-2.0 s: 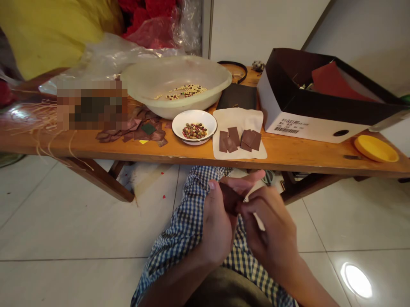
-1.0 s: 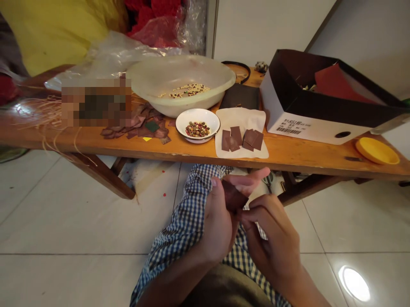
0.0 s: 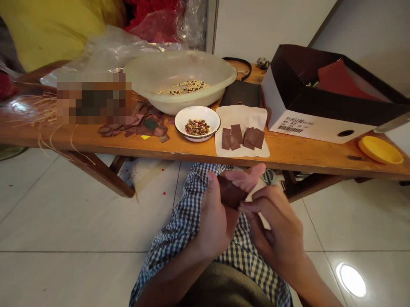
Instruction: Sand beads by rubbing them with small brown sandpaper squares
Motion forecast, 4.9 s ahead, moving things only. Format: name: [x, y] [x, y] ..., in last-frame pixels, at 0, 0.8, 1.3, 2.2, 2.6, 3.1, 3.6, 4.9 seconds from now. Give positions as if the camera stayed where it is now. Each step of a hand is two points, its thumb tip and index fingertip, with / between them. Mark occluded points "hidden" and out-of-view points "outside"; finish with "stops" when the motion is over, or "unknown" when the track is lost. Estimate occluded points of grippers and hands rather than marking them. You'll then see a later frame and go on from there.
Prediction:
brown sandpaper piece: [231, 192] [224, 188] [222, 190] [221, 186] [224, 185] [229, 191] [220, 187] [227, 191]
small red bead: [240, 206] [279, 207] [283, 214] [264, 200] [266, 200] [267, 201] hidden [279, 214]
left hand: [212, 171]/[243, 178] [200, 167]/[233, 172] [199, 167]/[229, 173] [202, 164]/[227, 175] [206, 164]/[229, 173] [218, 168]/[234, 173] [197, 164]/[228, 166] [216, 166]/[233, 172]
right hand: [250, 208]/[245, 215] [281, 206]/[279, 209] [290, 209]/[282, 215] [267, 199]/[267, 202] [270, 195]/[269, 195] [272, 204]/[273, 203] [268, 201]/[266, 202] [283, 215]/[280, 215]

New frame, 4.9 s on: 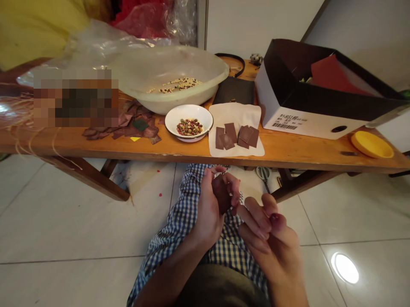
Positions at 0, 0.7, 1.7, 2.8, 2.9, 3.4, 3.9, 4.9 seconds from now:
brown sandpaper piece: [221, 194] [233, 203] [234, 200] [236, 199] [236, 199] [238, 197] [236, 201] [234, 201]
small red bead: [274, 218] hidden hidden [244, 198] [244, 198] [252, 198] hidden hidden
left hand: [209, 168]/[227, 173] [212, 177]/[252, 186] [216, 172]/[245, 202] [213, 171]/[256, 185] [215, 170]/[256, 184] [231, 173]/[254, 183] [224, 174]/[256, 184] [223, 168]/[260, 184]
right hand: [278, 220]/[275, 219] [238, 194]/[234, 206] [243, 196]/[237, 206] [247, 200]/[245, 198] [246, 202]/[246, 200] [253, 201]/[253, 199] [246, 200]/[240, 199] [245, 202]/[237, 206]

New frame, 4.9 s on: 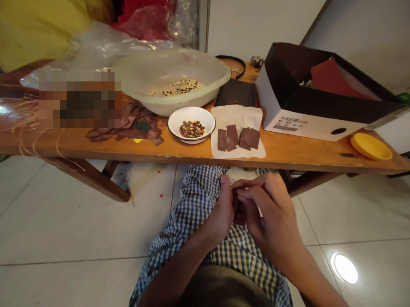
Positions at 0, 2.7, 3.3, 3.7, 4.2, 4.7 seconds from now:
brown sandpaper piece: [237, 203] [243, 206] [247, 208] [236, 202] stops
left hand: [226, 171]/[262, 186] [234, 175]/[265, 204] [238, 183]/[265, 206] [223, 177]/[256, 193] [220, 175]/[253, 188] [221, 175]/[255, 189]
right hand: [248, 204]/[241, 208] [254, 199]/[246, 202] [257, 202]/[250, 197] [275, 208]/[268, 210] [276, 204]/[275, 205] [276, 213]/[281, 208]

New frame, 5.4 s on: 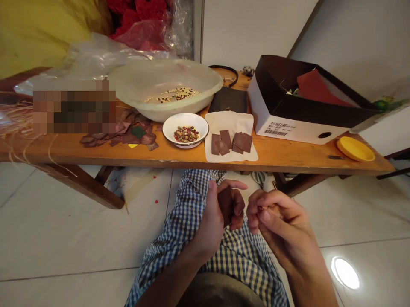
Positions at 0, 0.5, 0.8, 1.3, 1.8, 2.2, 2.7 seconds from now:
left hand: [215, 176]/[245, 189] [214, 176]/[244, 188] [215, 177]/[245, 189] [217, 178]/[247, 183] [218, 181]/[246, 183] [223, 181]/[253, 191] [218, 182]/[249, 190]
right hand: [259, 214]/[262, 207] [260, 209]/[261, 201] [263, 203]/[264, 199] [276, 207]/[275, 197] [245, 205]/[241, 205] [244, 201]/[237, 208] [242, 200]/[235, 208]

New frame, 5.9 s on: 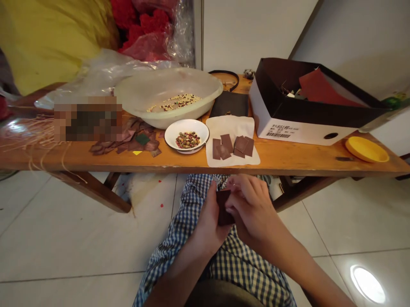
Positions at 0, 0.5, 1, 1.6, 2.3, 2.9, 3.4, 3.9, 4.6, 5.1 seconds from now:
brown sandpaper piece: hidden [223, 208] [214, 216] [204, 223] [193, 223] [189, 225] [189, 227] [217, 246] [212, 243] [210, 243]
right hand: [234, 206]/[231, 212] [229, 207]/[225, 211] [222, 222]/[215, 222] [223, 182]/[223, 178] [223, 182]/[222, 178] [224, 182]/[224, 178] [224, 183]/[224, 179] [227, 183]/[227, 179] [224, 185]/[224, 180] [221, 186]/[222, 181]

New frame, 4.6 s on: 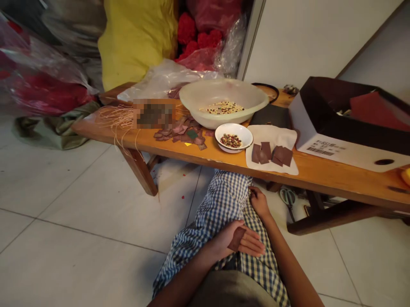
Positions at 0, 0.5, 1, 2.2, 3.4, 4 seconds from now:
brown sandpaper piece: [236, 239] [234, 237] [226, 236] [276, 228] [301, 249] [259, 224]
left hand: [242, 221]/[259, 240] [241, 220]/[257, 238] [234, 218]/[246, 231] [251, 201]/[274, 204] [275, 223]/[279, 222] [173, 130]/[176, 143]

